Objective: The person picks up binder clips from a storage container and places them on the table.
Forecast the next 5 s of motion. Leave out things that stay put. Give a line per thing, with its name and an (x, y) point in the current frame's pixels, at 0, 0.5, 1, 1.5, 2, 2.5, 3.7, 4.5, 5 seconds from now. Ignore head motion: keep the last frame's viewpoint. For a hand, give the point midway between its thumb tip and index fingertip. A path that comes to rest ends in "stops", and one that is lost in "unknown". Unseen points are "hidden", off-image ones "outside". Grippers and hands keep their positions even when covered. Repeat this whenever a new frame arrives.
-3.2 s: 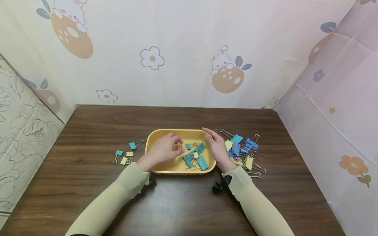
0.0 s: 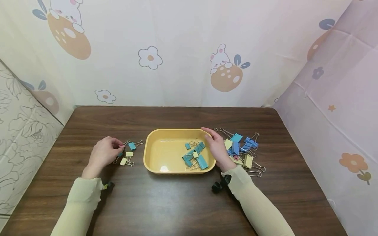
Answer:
small yellow binder clip: (196, 155) (196, 155) (196, 155) (196, 155) (196, 155) (195, 155) (171, 146) (139, 149) (141, 155)
left hand: (127, 148) (131, 141) (162, 140) (194, 150) (197, 156) (196, 157) (174, 141) (140, 144) (141, 149)

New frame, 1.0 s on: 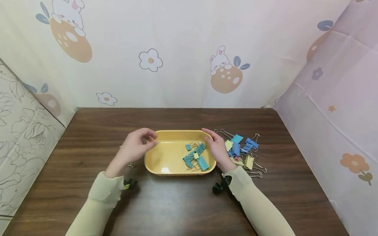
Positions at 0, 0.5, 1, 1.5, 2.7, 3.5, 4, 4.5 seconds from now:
small yellow binder clip: (196, 156) (196, 156) (196, 156) (195, 156) (171, 147) (139, 150) (141, 156) (141, 156)
left hand: (162, 141) (194, 151) (198, 157) (196, 159) (174, 142) (141, 145) (142, 151) (142, 147)

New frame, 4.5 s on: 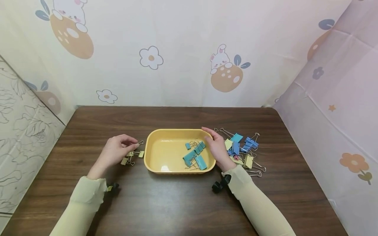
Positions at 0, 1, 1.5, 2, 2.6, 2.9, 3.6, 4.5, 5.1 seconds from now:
teal binder clip: (188, 162) (188, 162) (188, 162) (188, 162) (186, 161) (186, 160) (172, 148) (137, 145) (140, 147)
left hand: (142, 145) (190, 155) (195, 160) (195, 165) (194, 164) (193, 163) (177, 151) (142, 148) (144, 149)

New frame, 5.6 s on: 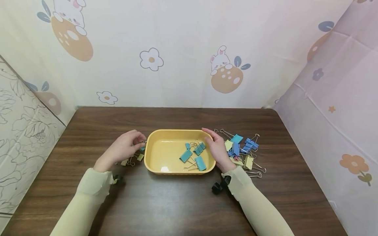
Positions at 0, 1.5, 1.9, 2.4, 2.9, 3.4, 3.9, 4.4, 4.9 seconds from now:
large teal binder clip: (186, 156) (186, 156) (186, 157) (184, 158) (179, 154) (172, 150) (150, 139) (125, 134) (117, 138)
left hand: (149, 143) (195, 156) (193, 158) (191, 160) (187, 157) (179, 152) (155, 141) (130, 134) (122, 138)

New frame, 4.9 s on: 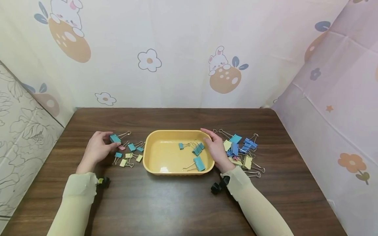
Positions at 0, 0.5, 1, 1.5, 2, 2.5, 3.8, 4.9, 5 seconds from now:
small teal binder clip: (181, 146) (181, 146) (181, 146) (181, 146) (181, 146) (182, 145) (180, 144) (148, 134) (144, 135)
left hand: (120, 139) (120, 139) (130, 128) (169, 121) (187, 135) (187, 147) (187, 147) (154, 135) (150, 137)

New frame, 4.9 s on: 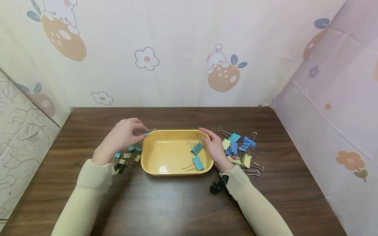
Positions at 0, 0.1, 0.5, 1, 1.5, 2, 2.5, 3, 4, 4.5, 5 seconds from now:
small teal binder clip: (146, 134) (142, 135) (124, 145) (118, 153) stops
teal binder clip: (197, 148) (197, 148) (197, 148) (197, 148) (197, 148) (197, 148) (197, 148) (197, 148) (197, 151) (195, 152) (189, 144)
left hand: (152, 135) (148, 137) (130, 146) (124, 153) (123, 152) (140, 142) (171, 131) (191, 136) (201, 151) (201, 154) (195, 146)

